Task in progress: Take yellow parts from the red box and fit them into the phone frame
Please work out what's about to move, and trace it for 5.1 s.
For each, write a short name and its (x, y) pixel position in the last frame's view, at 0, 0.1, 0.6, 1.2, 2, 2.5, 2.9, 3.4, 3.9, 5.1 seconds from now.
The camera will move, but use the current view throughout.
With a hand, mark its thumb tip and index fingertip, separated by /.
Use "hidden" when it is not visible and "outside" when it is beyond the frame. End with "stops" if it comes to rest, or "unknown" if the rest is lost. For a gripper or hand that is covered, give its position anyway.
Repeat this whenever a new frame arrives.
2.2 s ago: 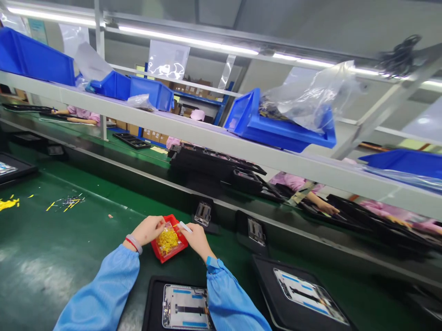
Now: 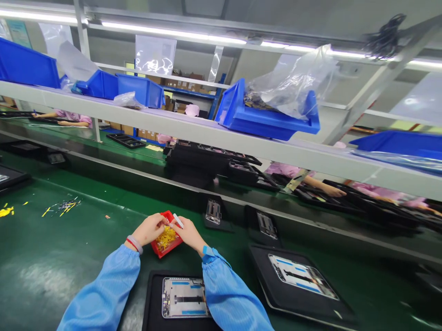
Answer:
silver tweezers: (178, 221) (178, 222) (182, 224) (186, 225) (212, 265) outside (212, 318) (226, 272) (222, 283) (222, 291)
left hand: (161, 227)/(166, 229) (162, 227)/(167, 228) (162, 230)/(165, 231) (156, 226)/(156, 231) (186, 255)/(187, 260) (183, 312)/(188, 322) (187, 327)/outside (191, 300)/(197, 306) (191, 301)/(195, 308) (200, 298)/(200, 308)
right hand: (169, 226)/(170, 228) (170, 226)/(171, 228) (175, 228)/(176, 230) (180, 230)/(180, 232) (203, 266)/(200, 266) (191, 330)/(190, 325) outside (227, 266)/(212, 276) (209, 287)/(210, 287) (209, 293)/(212, 297)

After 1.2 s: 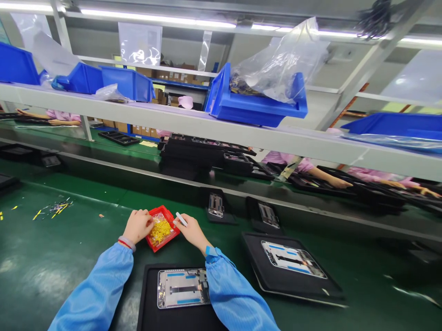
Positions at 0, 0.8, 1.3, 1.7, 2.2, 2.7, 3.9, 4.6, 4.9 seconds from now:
silver tweezers: (181, 219) (206, 255) outside (208, 305) (219, 261) (217, 271) (216, 279) (221, 275) (219, 275)
left hand: (150, 221)/(151, 226) (180, 248)/(181, 252) (178, 302)/(184, 310) (183, 315)/(191, 321) (187, 289)/(193, 295) (187, 290)/(192, 297) (194, 287)/(195, 296) (190, 283)/(196, 295) (185, 290)/(193, 292)
right hand: (175, 223)/(175, 225) (197, 257)/(195, 257) (189, 318)/(187, 313) outside (220, 255)/(207, 266) (204, 276)/(205, 276) (204, 281)/(207, 285) (210, 276)/(210, 278) (207, 275)/(208, 279)

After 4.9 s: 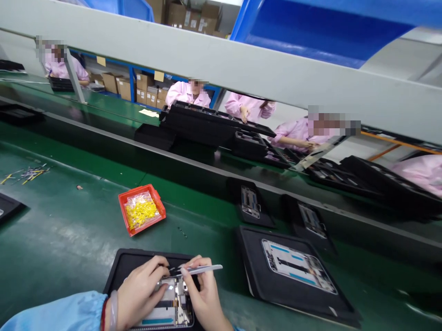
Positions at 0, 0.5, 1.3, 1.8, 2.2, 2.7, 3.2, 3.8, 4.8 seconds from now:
silver tweezers: (201, 269) (194, 271) (191, 272) (192, 271) (191, 271) (192, 273) (192, 270) (195, 277) (189, 283)
small thin strip part with yellow backing: (171, 269) (169, 268) (166, 274) stops
left hand: (160, 278)/(169, 282) (160, 272)/(165, 283) (157, 269)/(157, 282) (156, 283)/(162, 286) (156, 288)/(163, 285) (160, 280)/(162, 285) (162, 281)/(163, 282) (158, 275)/(164, 281) (160, 276)/(163, 282)
right hand: (187, 269)/(187, 272) (182, 271)/(183, 273) (171, 273)/(171, 275) (173, 274)/(172, 277) (172, 273)/(172, 277) (172, 274)/(173, 278) (175, 271)/(173, 274) (179, 275)/(177, 281) (178, 282)/(169, 283)

